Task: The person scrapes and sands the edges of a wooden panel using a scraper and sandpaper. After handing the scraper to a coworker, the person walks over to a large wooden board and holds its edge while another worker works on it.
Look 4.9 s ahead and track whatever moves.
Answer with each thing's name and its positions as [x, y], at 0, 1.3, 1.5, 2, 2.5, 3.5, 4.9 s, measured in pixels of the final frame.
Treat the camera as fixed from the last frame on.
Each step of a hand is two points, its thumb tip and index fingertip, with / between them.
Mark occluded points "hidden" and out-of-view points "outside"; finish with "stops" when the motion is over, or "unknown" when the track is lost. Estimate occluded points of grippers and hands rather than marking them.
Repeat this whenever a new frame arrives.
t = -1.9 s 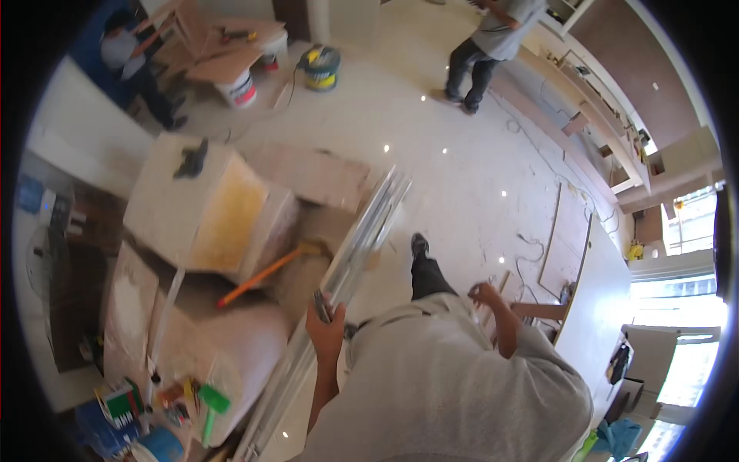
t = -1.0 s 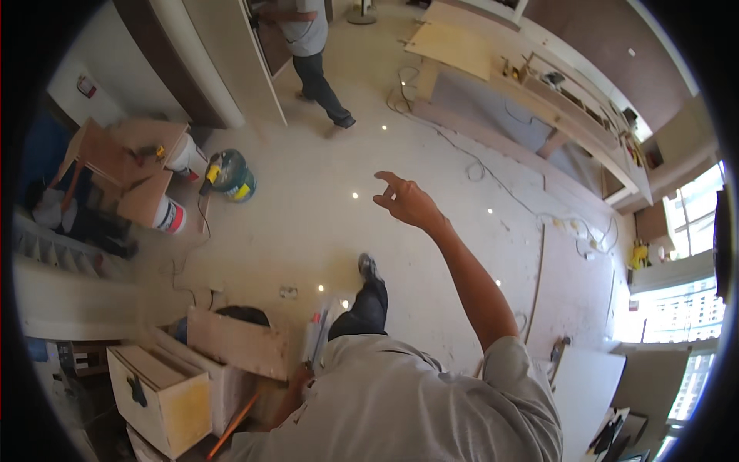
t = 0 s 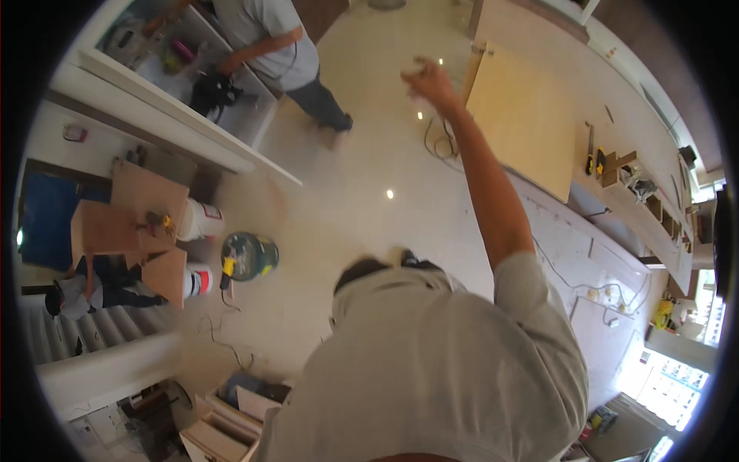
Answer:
light wooden panel with metal hinges: [525, 121] [525, 121] [525, 121] [525, 121] [525, 121] [525, 121] [515, 147]
scraper with black and yellow handle: hidden hidden hidden hidden hidden outside [448, 169]
left hand: [333, 341]/[329, 343] [448, 80]/[451, 78] [441, 80]/[452, 78] [431, 31]/[430, 32] outside outside [506, 163]/[522, 171]
right hand: [400, 113]/[409, 100] [492, 109]/[487, 113] [490, 125]/[487, 129] [489, 56]/[482, 64] [442, 11]/[443, 12] outside [449, 163]/[447, 177]

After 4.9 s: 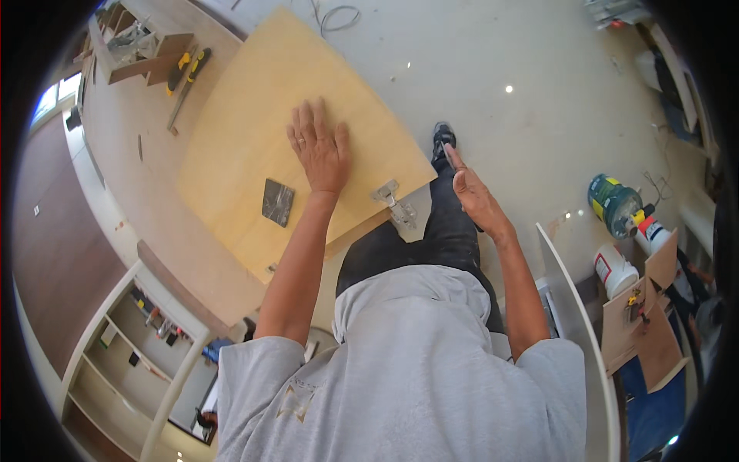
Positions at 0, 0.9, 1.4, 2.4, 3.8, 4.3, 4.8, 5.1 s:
light wooden panel with metal hinges: [294, 144] [295, 147] [296, 148] [287, 135] [299, 166] [301, 174] [297, 174] [307, 171]
scraper with black and yellow handle: [453, 162] [434, 161] [434, 163] [357, 69] [472, 111] [460, 165] [472, 134] [470, 137]
right hand: [455, 172]/[451, 151] [434, 168]/[429, 149] [433, 176]/[430, 156] [353, 73]/[356, 63] [462, 93]/[463, 109] [435, 157]/[440, 150] [446, 129]/[455, 126] [448, 135]/[458, 132]

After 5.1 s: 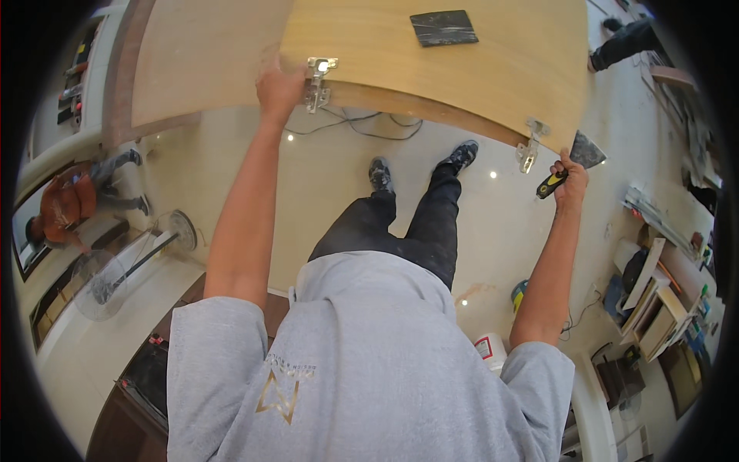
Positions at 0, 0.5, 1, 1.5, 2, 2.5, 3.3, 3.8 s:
light wooden panel with metal hinges: [445, 49] [454, 30] [456, 43] [458, 47] [481, 91] [469, 57] [422, 52] [430, 58]
scraper with black and yellow handle: [572, 164] [570, 165] [615, 154] [588, 24] [614, 175] [562, 192] [551, 135] [565, 34]
small dark sandpaper piece: [443, 29] [443, 29] [443, 29] [443, 29] [443, 29] [443, 29] [455, 9] [454, 10]
left hand: [304, 63]/[281, 54] [308, 67]/[282, 58] [368, 136]/[325, 137] [468, 139]/[449, 141] [425, 177]/[409, 174] [383, 61]/[355, 65] [463, 76]/[421, 13] [468, 85]/[427, 19]
right hand: [562, 148]/[565, 154] [557, 150]/[563, 162] [603, 147]/[602, 137] [577, 29]/[588, 36] [600, 186]/[604, 182] [545, 198]/[547, 197] [546, 139]/[556, 116] [562, 21]/[554, 13]

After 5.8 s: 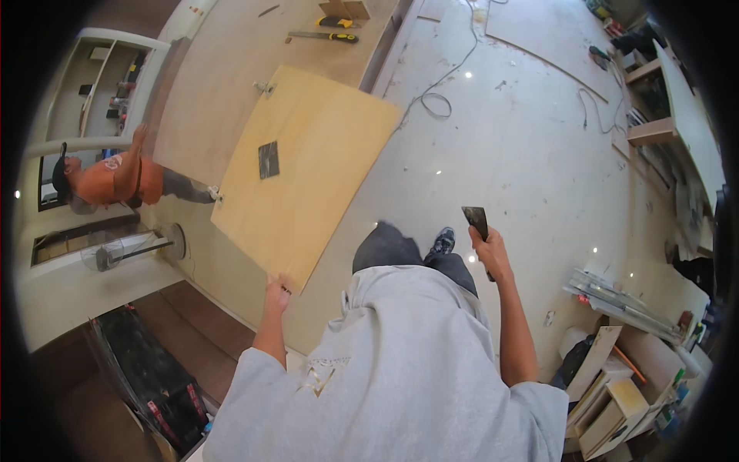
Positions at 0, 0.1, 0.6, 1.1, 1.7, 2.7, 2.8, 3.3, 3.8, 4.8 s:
light wooden panel with metal hinges: [300, 167] [299, 178] [307, 204] [309, 205] [313, 208] [308, 173] [310, 173] [307, 157] [298, 150] [291, 139]
scraper with black and yellow handle: [480, 234] [472, 199] [424, 143] [414, 139] [397, 130] [425, 163] [432, 175] [413, 223] [371, 221] [341, 73]
small dark sandpaper piece: [269, 161] [269, 161] [269, 161] [269, 161] [269, 161] [269, 161] [269, 161] [269, 161] [275, 124] [275, 120]
left hand: [285, 269]/[276, 263] [270, 273]/[275, 273] [255, 266]/[269, 275] [254, 268]/[259, 285] [256, 268]/[258, 287] [234, 243]/[239, 253] [234, 232]/[236, 246] [223, 184]/[208, 200] [279, 138]/[259, 126] [281, 130]/[262, 121]
right hand: [471, 229]/[475, 243] [466, 200]/[467, 198] [428, 149]/[416, 135] [427, 144]/[406, 130] [412, 135]/[391, 123] [410, 175]/[409, 161] [413, 187]/[414, 174] [389, 228]/[393, 220] [363, 223]/[375, 205] [344, 58]/[334, 65]

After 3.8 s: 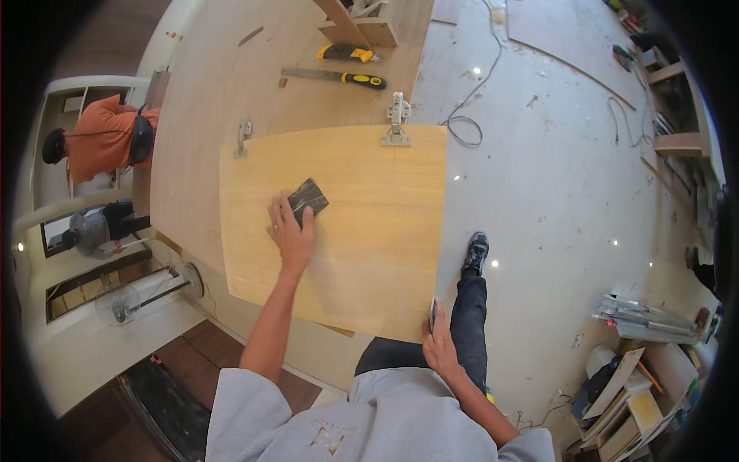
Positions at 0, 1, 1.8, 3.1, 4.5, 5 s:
light wooden panel with metal hinges: [337, 225] [332, 228] [332, 228] [329, 226] [329, 224] [315, 224]
scraper with black and yellow handle: [434, 318] [396, 139] [466, 128] [410, 127] [412, 126] [414, 104]
left hand: [311, 212]/[282, 195] [314, 207]/[286, 193] [316, 205]/[288, 193] [316, 207]/[288, 194] [318, 206]/[290, 194] [325, 206]/[294, 194]
right hand: [427, 321]/[438, 299] [397, 114]/[384, 124] [472, 104]/[454, 114] [411, 111]/[401, 125] [413, 112]/[402, 123] [418, 91]/[403, 106]

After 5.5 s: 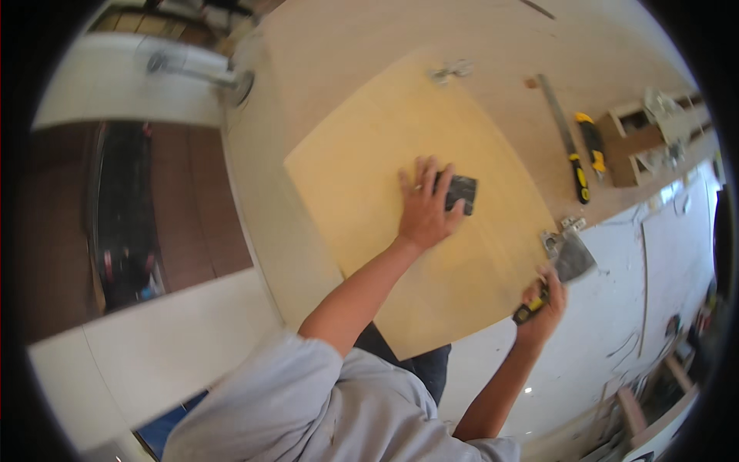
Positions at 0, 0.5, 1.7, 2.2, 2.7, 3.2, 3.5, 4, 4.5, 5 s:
light wooden panel with metal hinges: [421, 202] [420, 200] hidden [369, 111] [369, 111] [369, 111] hidden hidden hidden hidden
scraper with black and yellow handle: [554, 280] [486, 382] hidden [235, 163] [194, 146] [200, 97] [205, 53] [211, 22] [217, 4] outside
small dark sandpaper piece: [456, 193] [453, 193] hidden [163, 172] hidden hidden hidden hidden hidden hidden
left hand: [459, 202]/[445, 165] [467, 198]/[449, 157] [96, 257]/[95, 257] [181, 193]/[184, 184] [193, 152]/[193, 147] [195, 111]/[198, 108] [209, 126]/[210, 127] [232, 100]/[235, 105] [220, 54]/[217, 54] [219, 59]/[221, 64]
right hand: [555, 277]/[549, 277] [485, 374]/[493, 367] [262, 185]/[267, 186] [238, 173]/[235, 158] [196, 142]/[190, 139] [197, 89]/[204, 86] [205, 50]/[210, 46] [211, 21]/[214, 19] [216, 3]/[220, 1] outside

